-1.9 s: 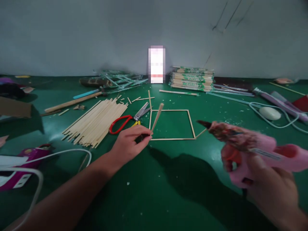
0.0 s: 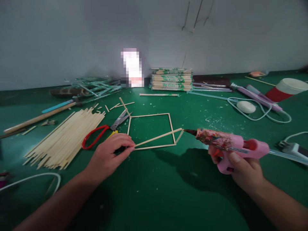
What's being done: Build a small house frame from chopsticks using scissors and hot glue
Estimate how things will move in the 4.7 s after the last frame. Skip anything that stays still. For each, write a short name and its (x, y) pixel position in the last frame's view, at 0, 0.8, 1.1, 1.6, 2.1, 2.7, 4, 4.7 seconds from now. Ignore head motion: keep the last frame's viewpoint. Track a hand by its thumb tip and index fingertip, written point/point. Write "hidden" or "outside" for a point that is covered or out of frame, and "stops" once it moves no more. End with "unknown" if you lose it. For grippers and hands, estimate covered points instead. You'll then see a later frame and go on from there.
pink hot glue gun: (230, 144) (230, 144) (230, 144) (232, 144) (232, 144) (238, 140) (234, 139) (231, 139)
wooden chopstick: (157, 138) (158, 139) (158, 139) (155, 143) (155, 143) (157, 148) (160, 140) (160, 135)
left hand: (133, 148)/(135, 147) (133, 149)/(135, 147) (133, 149)/(136, 147) (117, 142)/(124, 135) (104, 134)/(106, 126) (169, 153)/(164, 147) (166, 140)/(167, 140) (167, 136)/(168, 133)
right hand: (228, 152)/(212, 150) (228, 151)/(214, 151) (228, 152)/(214, 150) (225, 151)/(213, 150) (227, 153)/(213, 151) (233, 147)/(218, 149) (228, 147)/(216, 148) (225, 145)/(214, 147)

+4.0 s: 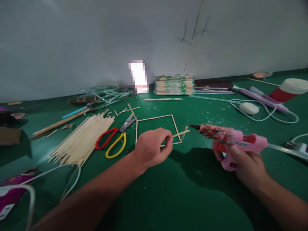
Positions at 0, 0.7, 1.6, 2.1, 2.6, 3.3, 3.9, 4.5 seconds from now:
left hand: (170, 140)/(170, 140) (170, 136)/(172, 133) stops
right hand: (226, 145)/(216, 147) (224, 143)/(215, 146) (225, 144)/(216, 146) (226, 144)/(217, 150) (227, 144)/(219, 152) stops

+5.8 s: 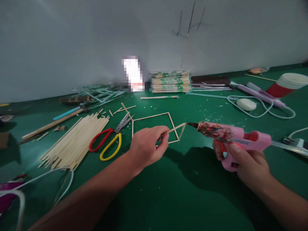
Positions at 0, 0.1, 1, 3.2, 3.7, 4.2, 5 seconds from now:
pink hot glue gun: (233, 135) (233, 135) (233, 135) (218, 134) stops
wooden chopstick: (162, 135) (162, 135) (162, 135) (157, 139) stops
left hand: (167, 136)/(169, 133) (167, 136)/(169, 133) (167, 137)/(169, 132) (129, 148)/(133, 143) (134, 155)/(135, 146) (128, 156)/(135, 145) (124, 153)/(134, 146)
right hand: (226, 142)/(218, 151) (226, 142)/(218, 150) (227, 141)/(217, 146) (216, 137)/(227, 151) (183, 145)/(198, 154) (153, 176)/(153, 176) (134, 153)/(136, 152)

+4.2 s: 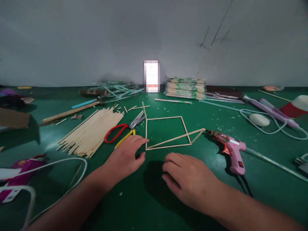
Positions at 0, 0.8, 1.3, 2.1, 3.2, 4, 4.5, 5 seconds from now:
left hand: (142, 152)/(149, 142) (138, 148)/(147, 143) (139, 147)/(148, 143) (139, 147)/(148, 143) (140, 141)/(149, 135) (166, 149)/(175, 141) (187, 142)/(191, 136) (187, 141)/(193, 139)
right hand: (167, 173)/(167, 174) (148, 149)/(150, 149) (149, 150)/(148, 149) (149, 151)/(147, 150) (204, 139)/(201, 131) (200, 144)/(195, 143) stops

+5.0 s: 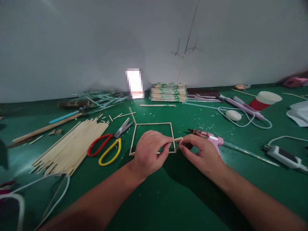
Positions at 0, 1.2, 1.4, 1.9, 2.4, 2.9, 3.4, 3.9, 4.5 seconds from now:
wooden chopstick: hidden hidden hidden hidden hidden hidden (84, 154) (111, 140) hidden
left hand: (168, 144)/(173, 142) (168, 144)/(172, 142) (167, 145)/(173, 142) (168, 145)/(172, 141) (114, 119)/(116, 110) (91, 140)/(91, 143) (89, 138)/(86, 141) (114, 144)/(120, 139) (104, 140)/(109, 139)
right hand: (181, 146)/(178, 146) (182, 145)/(178, 145) (182, 145)/(178, 145) (182, 146)/(178, 145) (184, 145)/(180, 144) (188, 140)/(182, 139) (188, 140)/(182, 139) (187, 140)/(181, 139) (191, 140)/(190, 146)

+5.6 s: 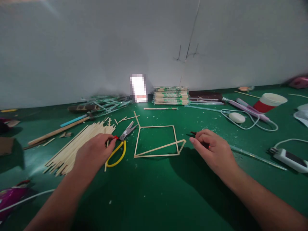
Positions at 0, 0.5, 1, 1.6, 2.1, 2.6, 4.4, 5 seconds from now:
wooden chopstick: (108, 145) (114, 144) stops
left hand: (116, 139)/(114, 139) (117, 140)/(117, 136) (137, 157)/(141, 147) (148, 154)/(152, 147) (177, 147)/(181, 140) (113, 101)/(129, 99) (130, 121)/(140, 127) (172, 146)/(176, 139)
right hand: (191, 139)/(197, 148) (195, 137)/(190, 137) (196, 141)/(191, 136) (185, 146)/(184, 143) (186, 147)/(184, 144) (194, 162)/(187, 156) (156, 158)/(140, 172) (187, 146)/(186, 139)

